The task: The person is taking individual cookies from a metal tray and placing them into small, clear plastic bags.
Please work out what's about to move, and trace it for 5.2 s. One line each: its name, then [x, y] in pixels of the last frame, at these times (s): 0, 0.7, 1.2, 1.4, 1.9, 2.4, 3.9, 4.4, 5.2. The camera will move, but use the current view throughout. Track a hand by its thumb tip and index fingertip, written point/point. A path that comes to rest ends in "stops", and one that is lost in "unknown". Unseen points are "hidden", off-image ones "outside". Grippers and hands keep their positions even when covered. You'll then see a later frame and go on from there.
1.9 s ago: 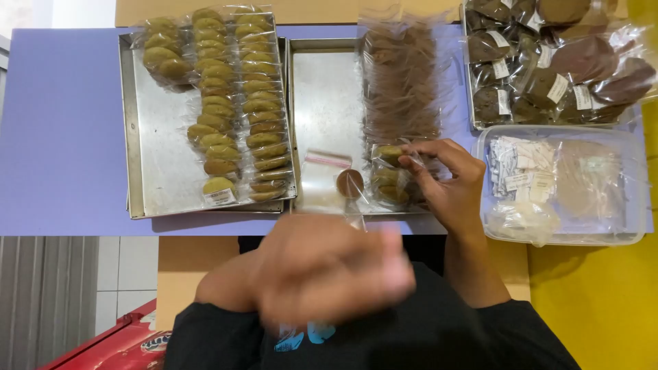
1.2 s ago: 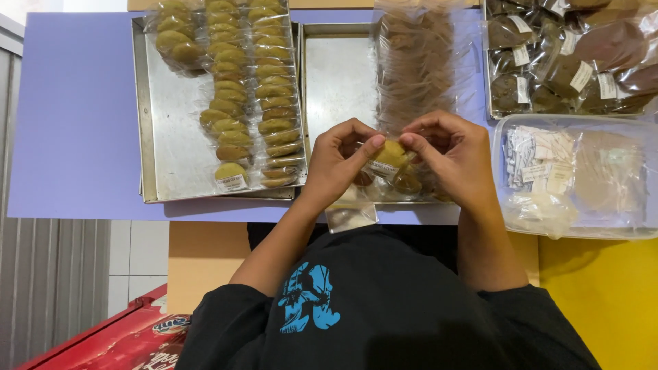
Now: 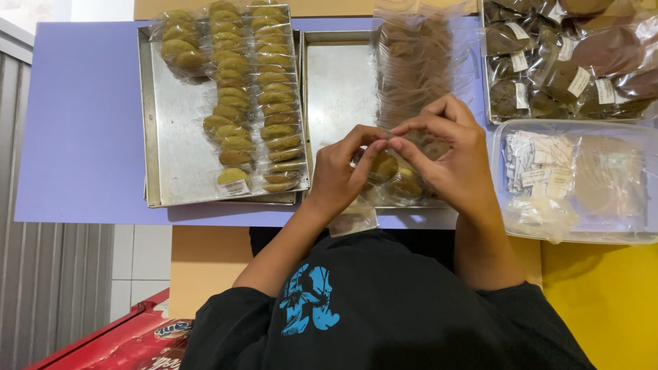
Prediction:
green cookie in a clear labelled bag: [383, 166] [386, 163] [378, 166] [378, 167] [377, 165] [380, 166] [363, 165] [363, 170] [362, 171]
left hand: [384, 142]/[386, 136] [381, 143]/[382, 141] [377, 151]/[379, 153] [377, 148]/[382, 152] [375, 151]/[379, 151] [375, 148]/[380, 150] [350, 138]/[343, 140] [350, 144]/[345, 147] [351, 145]/[345, 149]
right hand: [392, 136]/[397, 130] [384, 149]/[388, 145] [384, 162]/[391, 157] [383, 167]/[391, 158] [386, 160]/[389, 156] [387, 151]/[393, 155] [608, 158]/[628, 124] [572, 145]/[570, 141] [562, 157]/[567, 144]

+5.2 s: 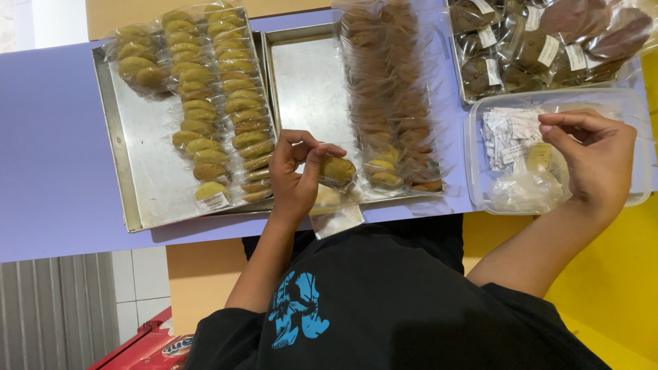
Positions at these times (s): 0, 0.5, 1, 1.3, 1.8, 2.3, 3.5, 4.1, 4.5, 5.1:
right hand: [541, 129]/[545, 115] [537, 137]/[551, 121] [551, 138]/[537, 136] [559, 131]/[552, 125] [574, 112]/[586, 99] [560, 121]/[571, 97] [615, 137]/[604, 123] [586, 134]/[599, 119] [558, 147]/[565, 125] [565, 123]/[611, 98]

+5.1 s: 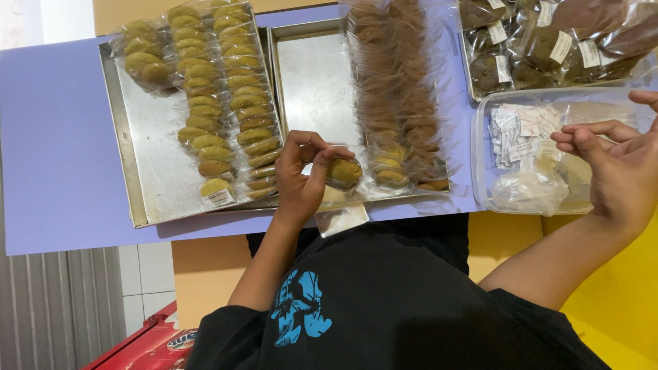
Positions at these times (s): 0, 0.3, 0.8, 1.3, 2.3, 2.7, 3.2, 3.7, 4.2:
green cookie in a clear labelled bag: [344, 172] [344, 172] [344, 171] [344, 170] [359, 144] [363, 128] [363, 116] stops
left hand: [330, 147]/[325, 151] [330, 147]/[324, 150] [331, 147]/[325, 150] [331, 146]/[325, 149] [340, 132]/[336, 136] [340, 130]/[335, 140] [333, 134]/[335, 143] [332, 128]/[334, 133] [334, 129]/[332, 140]
right hand: [577, 122]/[626, 97] [561, 117]/[580, 114] [539, 134]/[544, 131] [596, 150]/[565, 128] [381, 127]/[382, 121] [390, 121]/[389, 126] [388, 127]/[393, 137] [383, 131]/[388, 141] [390, 124]/[394, 142]

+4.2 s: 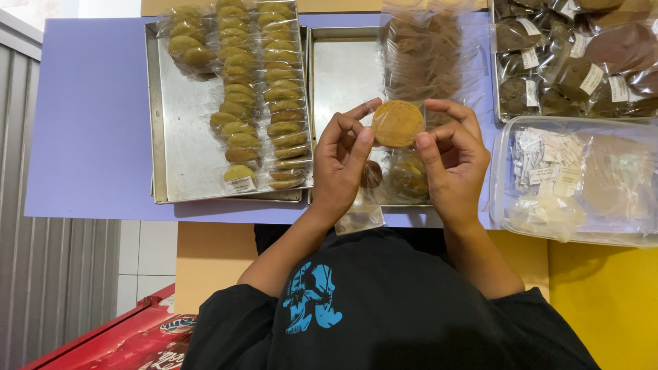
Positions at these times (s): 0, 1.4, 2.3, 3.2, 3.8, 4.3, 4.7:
green cookie in a clear labelled bag: [398, 123] [406, 129] [395, 126] [348, 161] [341, 171] [180, 64] [175, 60]
left hand: [369, 129]/[365, 141] [376, 136]/[372, 151] [383, 139]/[376, 111] [336, 169]/[345, 143] [333, 176]/[342, 191] [184, 79]/[173, 87] [184, 82]/[178, 63]
right hand: [423, 131]/[423, 150] [428, 138]/[433, 158] [408, 131]/[420, 142] [364, 169]/[350, 182] [359, 171]/[348, 185] [384, 171]/[392, 168] [390, 169]/[395, 165]

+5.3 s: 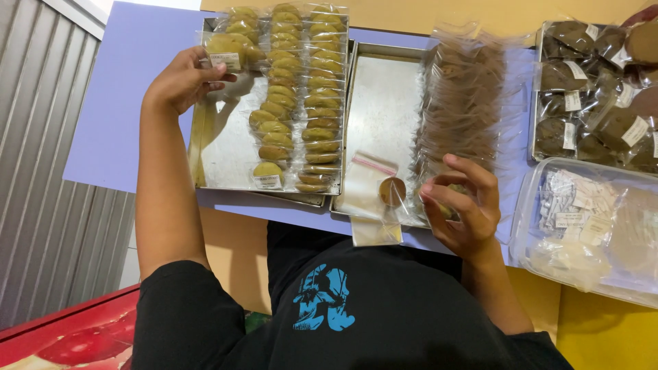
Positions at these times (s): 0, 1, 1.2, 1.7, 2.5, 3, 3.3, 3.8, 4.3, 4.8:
green cookie in a clear labelled bag: [225, 50] [247, 64] [248, 64] [250, 66] [273, 60] [244, 79] stops
metal tray of bagged green cookies: [271, 103] [271, 103] [271, 103] [271, 103] [271, 103] [276, 101] [275, 102] [265, 113] stops
left hand: [226, 68]/[211, 66] [248, 79]/[227, 67] [252, 80]/[222, 53] [259, 81]/[207, 10] [263, 82]/outside [209, 76]/[198, 76] [204, 71]/[200, 82] [185, 104]/[185, 118] [183, 103]/[185, 112] [238, 137]/[221, 110]
right hand: [426, 190]/[428, 188] [427, 190]/[427, 188] [425, 191]/[424, 189] [424, 192]/[423, 188] [426, 196]/[428, 187] [348, 172]/[345, 148] [339, 165]/[348, 130] [349, 157]/[344, 128] [348, 147]/[344, 118] [357, 167]/[354, 132]

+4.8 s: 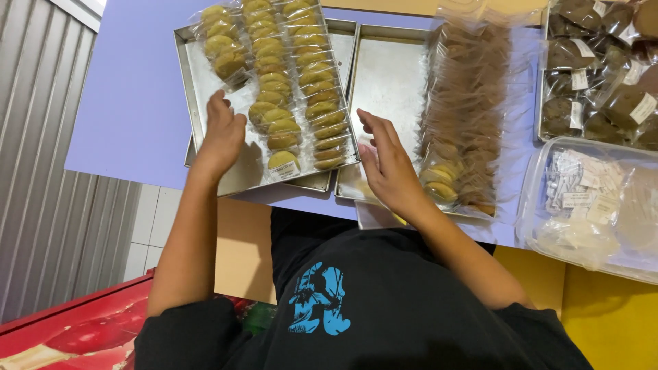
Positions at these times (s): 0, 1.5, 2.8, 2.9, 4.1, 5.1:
green cookie in a clear labelled bag: [230, 66] [231, 60] [286, 166] [288, 165] hidden [290, 164]
left hand: [241, 121]/[223, 94] [237, 80]/[220, 54] [274, 178]/[273, 156] [282, 181]/[276, 153] [332, 161]/[306, 109] [222, 66]/outside
right hand: [362, 147]/[358, 111] [282, 155]/[257, 156] [312, 150]/[273, 134] [312, 150]/[278, 136] [335, 160]/[331, 125] [348, 147]/[352, 111]

